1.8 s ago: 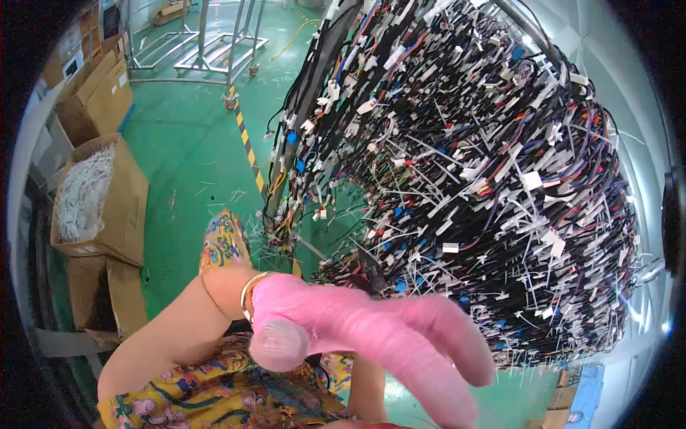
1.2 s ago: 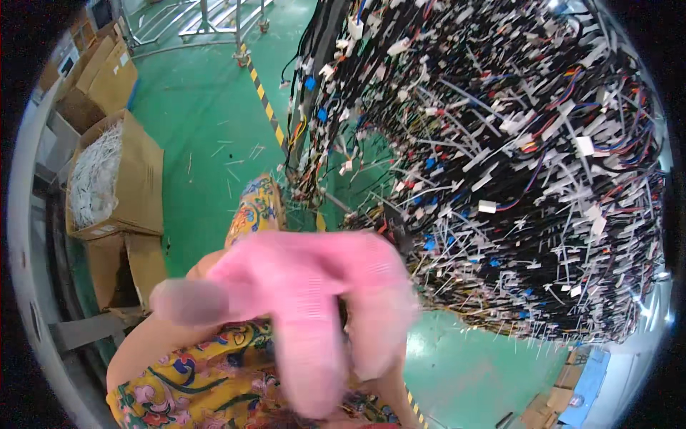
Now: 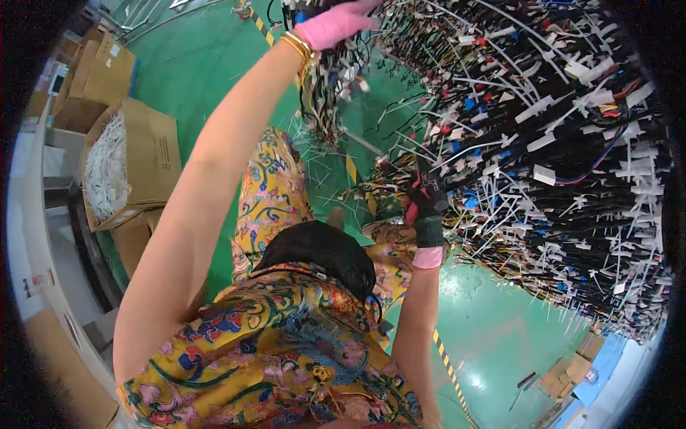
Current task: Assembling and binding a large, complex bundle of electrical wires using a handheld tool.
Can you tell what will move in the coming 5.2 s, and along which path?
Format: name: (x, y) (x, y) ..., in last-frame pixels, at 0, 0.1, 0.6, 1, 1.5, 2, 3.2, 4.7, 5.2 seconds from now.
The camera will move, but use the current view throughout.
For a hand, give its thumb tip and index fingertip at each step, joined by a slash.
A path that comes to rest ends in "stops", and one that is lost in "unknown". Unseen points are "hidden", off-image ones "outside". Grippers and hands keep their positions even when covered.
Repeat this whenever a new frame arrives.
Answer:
black and red cable tie gun: (427, 189) (427, 191) (440, 197) (428, 198) (432, 193) (419, 221) (530, 259) (437, 233) (423, 230)
black wire harness with white labels: hidden hidden hidden hidden hidden hidden (542, 9) (436, 109) (436, 105)
left hand: (397, 35)/(397, 10) (382, 33)/(368, 18) (393, 27)/(401, 9) (386, 37)/(395, 15) (415, 34)/(409, 47) unknown
right hand: (413, 194)/(421, 185) (403, 197)/(410, 181) (418, 200)/(425, 182) (413, 195)/(424, 177) (418, 192)/(424, 182) (406, 231)/(412, 207) (506, 291)/(509, 240) (424, 247)/(436, 204) (411, 247)/(420, 222)

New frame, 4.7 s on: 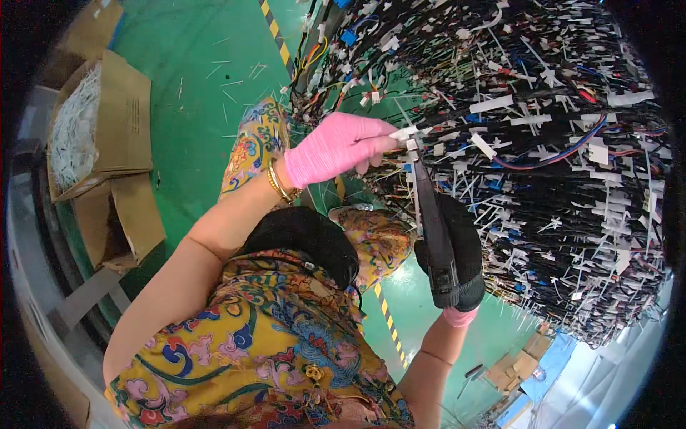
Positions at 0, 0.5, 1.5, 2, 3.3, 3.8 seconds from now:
black and red cable tie gun: (432, 228) (415, 223) (418, 224) (400, 217) (393, 210) (388, 216)
black wire harness with white labels: (450, 116) (449, 112) (428, 103) (398, 103) (402, 108) (402, 112)
left hand: (393, 142)/(394, 146) (397, 141)/(395, 145) (351, 150)/(348, 147) (377, 140)/(367, 151) (377, 145)/(370, 160) (379, 147)/(373, 160)
right hand: (417, 240)/(434, 203) (401, 238)/(413, 216) (411, 222)/(419, 204) (381, 232)/(387, 206) (385, 234)/(387, 205) (380, 236)/(378, 206)

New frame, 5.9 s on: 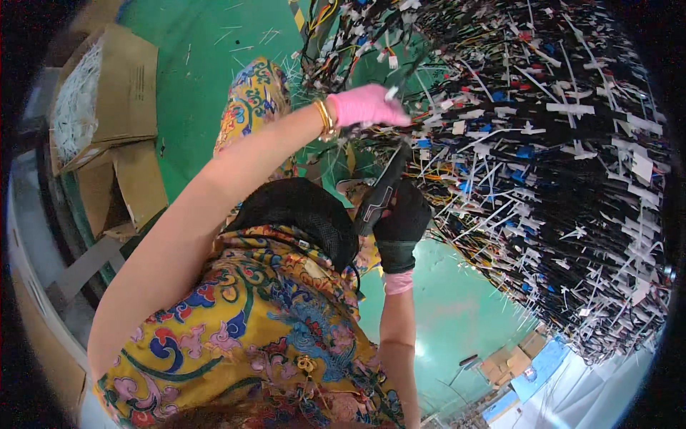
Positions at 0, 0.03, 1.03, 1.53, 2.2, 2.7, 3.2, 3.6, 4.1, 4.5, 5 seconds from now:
black and red cable tie gun: (383, 190) (383, 189) (430, 153) (427, 154) (439, 216) (421, 226) (405, 212) (422, 204) (365, 154) (396, 145) (390, 144)
black wire harness with white labels: (409, 75) (410, 80) (436, 66) (427, 120) (420, 108) (430, 119) (426, 111) (400, 79) (407, 68) (426, 64) (400, 82)
left hand: (410, 114)/(391, 118) (410, 128)/(391, 130) (440, 41)/(443, 49) (352, 98)/(370, 96) (358, 154)/(373, 134) (364, 157)/(378, 140) (368, 155)/(381, 138) (359, 117)/(369, 112) (384, 114)/(393, 103) (393, 101)/(393, 96) (369, 121)/(361, 116)
right hand: (379, 202)/(394, 181) (379, 202)/(395, 181) (392, 176)/(411, 141) (412, 185)/(420, 143) (411, 233)/(423, 200) (404, 239)/(413, 207) (385, 224)/(399, 193) (401, 211)/(406, 191) (374, 170)/(386, 151) (397, 162)/(415, 144) (389, 163)/(402, 151)

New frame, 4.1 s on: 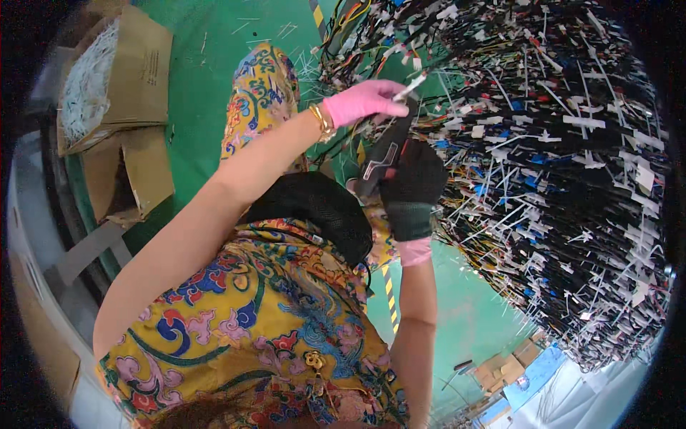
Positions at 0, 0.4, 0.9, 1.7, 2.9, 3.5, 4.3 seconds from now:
black and red cable tie gun: (386, 150) (415, 143) (409, 142) (414, 182) (426, 206) (432, 219) (547, 215)
black wire harness with white labels: (431, 69) (448, 66) (420, 83) hidden hidden hidden hidden
black wire harness with white labels: hidden hidden hidden hidden hidden (603, 42) (605, 81)
left hand: (407, 112)/(414, 102) (415, 100)/(415, 95) (388, 118)/(380, 113) unknown
right hand: (393, 166)/(406, 148) (416, 160)/(434, 143) (407, 160)/(421, 149) (411, 191)/(418, 179) (431, 216)/(428, 200) (402, 222)/(430, 203) (518, 205)/(531, 177)

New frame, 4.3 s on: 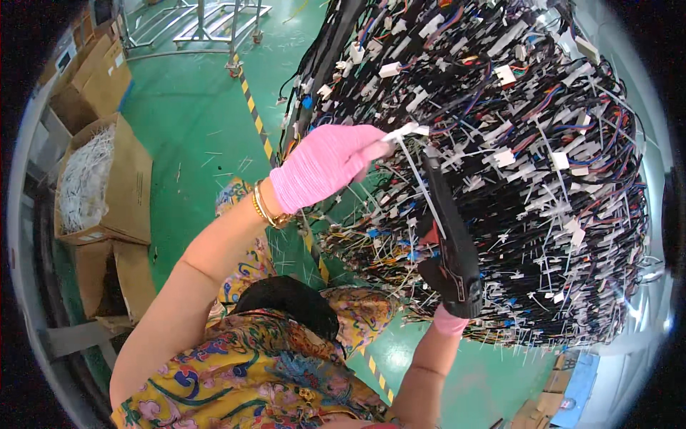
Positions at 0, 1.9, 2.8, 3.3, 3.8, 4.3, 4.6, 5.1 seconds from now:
black and red cable tie gun: (454, 241) (403, 261) (372, 262) (358, 270) (369, 262) (398, 244) (411, 252) (341, 268)
black wire harness with white labels: (427, 131) (373, 153) (364, 147) (363, 151) (364, 138) (393, 160) (389, 173) (382, 169)
left hand: (385, 148)/(380, 156) (324, 186)/(330, 180) (314, 187)/(317, 220) (320, 198)/(318, 231) (316, 182)/(323, 205) (332, 192)/(333, 209) (303, 214)/(314, 219) (283, 208)/(287, 222)
right hand: (427, 245)/(431, 223) (392, 268)/(407, 236) (368, 288)/(372, 243) (345, 288)/(352, 264) (352, 280)/(361, 252) (380, 239)/(402, 214) (373, 266)/(394, 232) (329, 282)/(331, 260)

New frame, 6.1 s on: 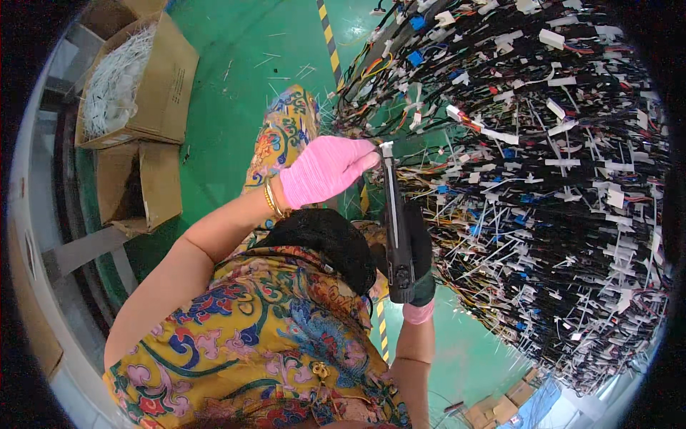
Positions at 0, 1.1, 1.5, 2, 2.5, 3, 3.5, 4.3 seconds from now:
black and red cable tie gun: (397, 231) (385, 231) (384, 231) (385, 229) (385, 242) (403, 273) (399, 270) (444, 280)
black wire harness with white labels: (497, 135) (496, 141) (499, 142) (498, 142) (490, 154) (490, 154) (490, 154) (488, 111)
left hand: (374, 158)/(366, 160) (375, 154)/(366, 162) (379, 161)/(369, 160) (380, 159)/(369, 160) (404, 176)/(402, 170) (424, 200)/(421, 196) (428, 203)/(412, 192) (438, 169)/(428, 170)
right hand: (386, 242)/(398, 213) (378, 237)/(378, 222) (380, 235)/(377, 219) (366, 235)/(378, 216) (389, 260)/(404, 234) (393, 281)/(412, 261) (405, 281)/(420, 256) (415, 292)/(428, 267)

